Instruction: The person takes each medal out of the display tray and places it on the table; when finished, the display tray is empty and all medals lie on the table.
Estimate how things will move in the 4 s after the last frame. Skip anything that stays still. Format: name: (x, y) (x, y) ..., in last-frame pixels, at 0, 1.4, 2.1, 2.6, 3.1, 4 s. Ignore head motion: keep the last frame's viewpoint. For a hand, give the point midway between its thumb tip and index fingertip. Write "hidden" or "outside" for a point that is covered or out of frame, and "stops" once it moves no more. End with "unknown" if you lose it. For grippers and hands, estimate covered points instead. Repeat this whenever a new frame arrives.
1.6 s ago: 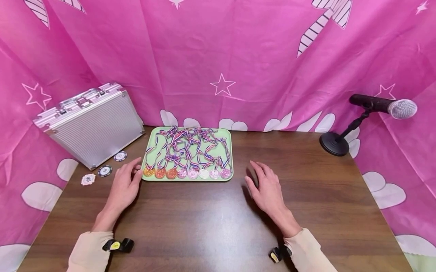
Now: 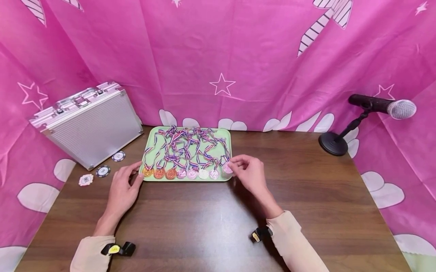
silver medal with striped ribbon: (228, 168) (250, 157) (244, 174) stops
right hand: (222, 163) (245, 154) (238, 172) (232, 172) (211, 172) (207, 171)

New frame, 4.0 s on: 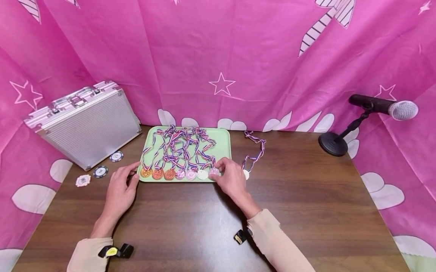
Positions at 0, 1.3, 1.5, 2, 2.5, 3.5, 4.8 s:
silver medal with striped ribbon: (215, 173) (272, 119) (282, 111) (261, 158) (256, 177) stops
right hand: (207, 171) (268, 116) (279, 107) (256, 155) (250, 173) (242, 175) (197, 172)

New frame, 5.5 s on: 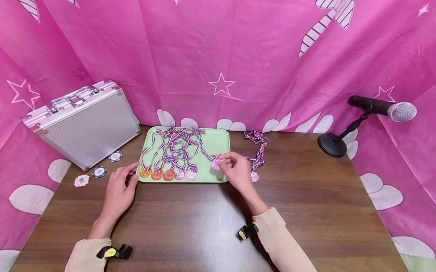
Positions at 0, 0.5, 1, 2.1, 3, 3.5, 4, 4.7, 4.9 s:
silver medal with striped ribbon: (217, 164) (226, 154) (249, 134) (269, 168) (263, 178) stops
right hand: (211, 160) (221, 152) (244, 130) (264, 164) (257, 175) (253, 175) (219, 178) (187, 174) (183, 172)

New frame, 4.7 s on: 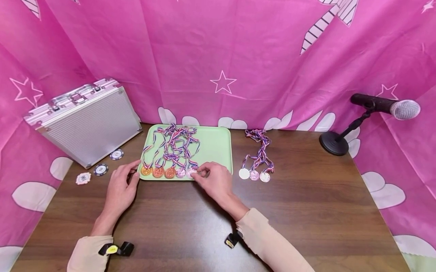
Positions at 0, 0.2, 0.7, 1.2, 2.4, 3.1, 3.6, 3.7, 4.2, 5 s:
silver medal with striped ribbon: (191, 173) (191, 173) (193, 171) (195, 169) (248, 118) (286, 139) (281, 172) (279, 175) (275, 178) (274, 178)
right hand: (188, 172) (184, 171) (187, 169) (191, 166) (245, 113) (281, 135) (275, 167) (273, 169) (268, 173) (266, 171)

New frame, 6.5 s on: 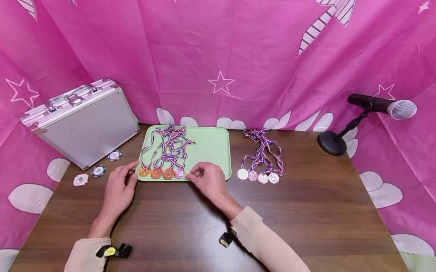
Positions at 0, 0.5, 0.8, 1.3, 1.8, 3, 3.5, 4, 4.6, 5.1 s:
silver medal with striped ribbon: (179, 173) (183, 173) (194, 173) (198, 173) (205, 161) (265, 113) (294, 127) (290, 170) (285, 179) (284, 179)
right hand: (182, 174) (179, 172) (190, 169) (190, 171) (200, 157) (262, 110) (289, 124) (284, 166) (279, 176) (278, 173)

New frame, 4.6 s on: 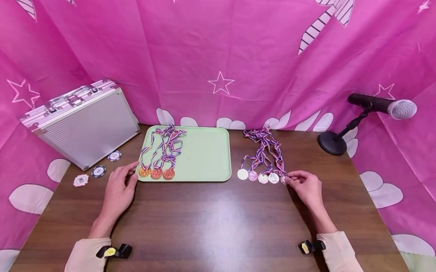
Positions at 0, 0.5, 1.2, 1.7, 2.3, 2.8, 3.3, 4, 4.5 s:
silver medal with striped ribbon: (285, 179) (285, 179) (276, 175) (283, 179) stops
right hand: (279, 176) (279, 173) (273, 172) (278, 175) (276, 173) (239, 172) (204, 175) (172, 174) (165, 174)

